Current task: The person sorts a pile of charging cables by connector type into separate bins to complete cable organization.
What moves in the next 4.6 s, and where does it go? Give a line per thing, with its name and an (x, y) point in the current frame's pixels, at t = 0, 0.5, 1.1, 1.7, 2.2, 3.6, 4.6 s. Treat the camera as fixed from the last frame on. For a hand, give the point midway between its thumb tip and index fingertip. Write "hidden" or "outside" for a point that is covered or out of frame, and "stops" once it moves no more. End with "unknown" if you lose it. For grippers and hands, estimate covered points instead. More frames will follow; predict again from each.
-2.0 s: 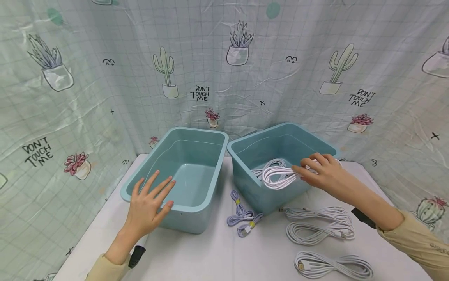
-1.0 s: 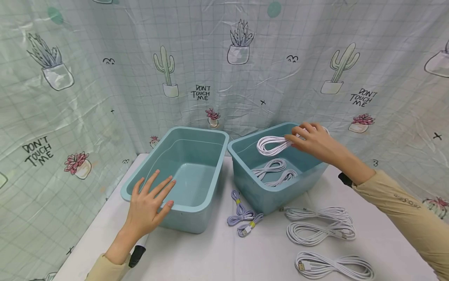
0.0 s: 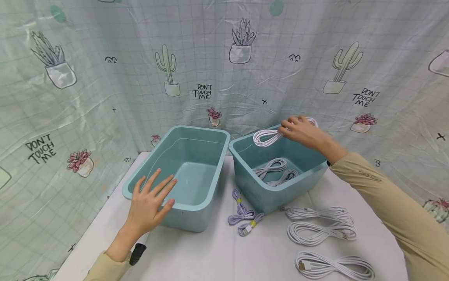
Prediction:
coiled white cable: (284, 132) (282, 136) (276, 164) stops
right hand: (283, 135) (282, 136) (282, 138) (285, 140) (298, 149) (319, 225) (324, 271)

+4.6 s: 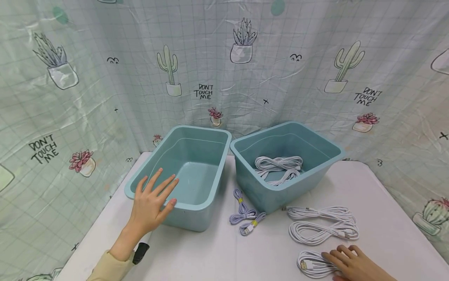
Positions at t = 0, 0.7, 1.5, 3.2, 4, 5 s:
white cable with gold plug: (334, 265) (334, 265) (334, 250) (323, 162) (301, 139) (288, 134)
right hand: (326, 270) (327, 276) (328, 265) (321, 165) (298, 142) (285, 132)

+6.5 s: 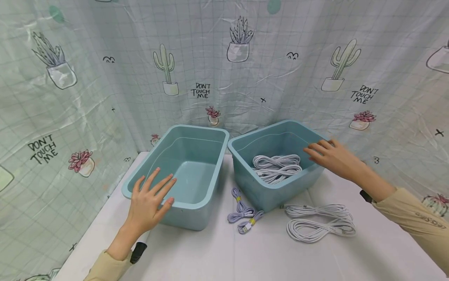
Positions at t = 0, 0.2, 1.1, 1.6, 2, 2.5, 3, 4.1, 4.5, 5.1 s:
large looped white cable: (321, 229) (321, 229) (321, 229) (321, 229) (321, 229) (321, 229) (320, 229) (321, 228) (323, 226) (330, 221)
right hand: (309, 156) (315, 164) (320, 204) (316, 222) (312, 231) (312, 234) (312, 233) (310, 232) (312, 231) (320, 226)

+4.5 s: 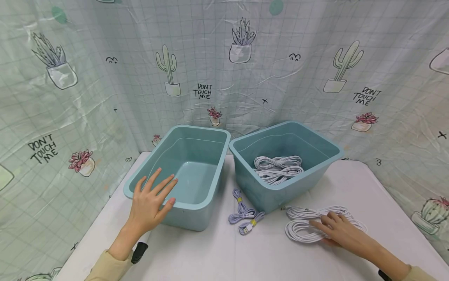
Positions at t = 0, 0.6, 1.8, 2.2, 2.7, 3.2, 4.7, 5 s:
large looped white cable: (326, 229) (332, 223) (358, 182) (360, 168) (329, 148) (308, 140) (278, 165) (278, 165)
right hand: (313, 233) (322, 228) (346, 187) (346, 173) (322, 154) (301, 145) (289, 137) (295, 139)

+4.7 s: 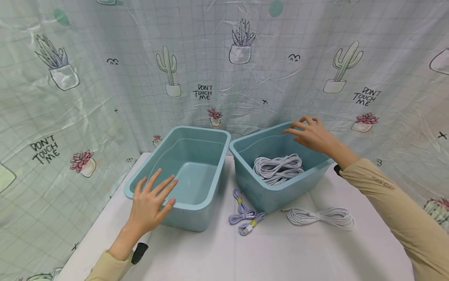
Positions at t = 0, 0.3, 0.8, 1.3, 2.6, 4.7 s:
right hand: (288, 137) (294, 140) (310, 150) (323, 169) (320, 219) (314, 215)

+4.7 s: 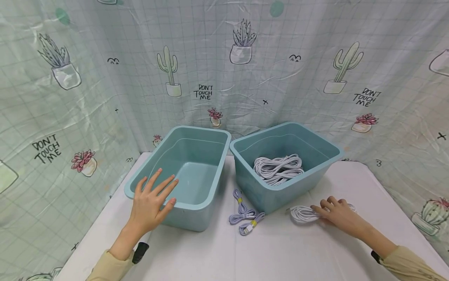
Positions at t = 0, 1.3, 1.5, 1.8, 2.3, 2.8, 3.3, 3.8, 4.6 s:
thin white cable bundle: (323, 213) (347, 182) (349, 176) (348, 164) (324, 151) (307, 142) (294, 138) (286, 136) (280, 166)
right hand: (313, 215) (340, 186) (341, 179) (340, 168) (316, 155) (297, 144) (287, 142) (280, 139) (284, 143)

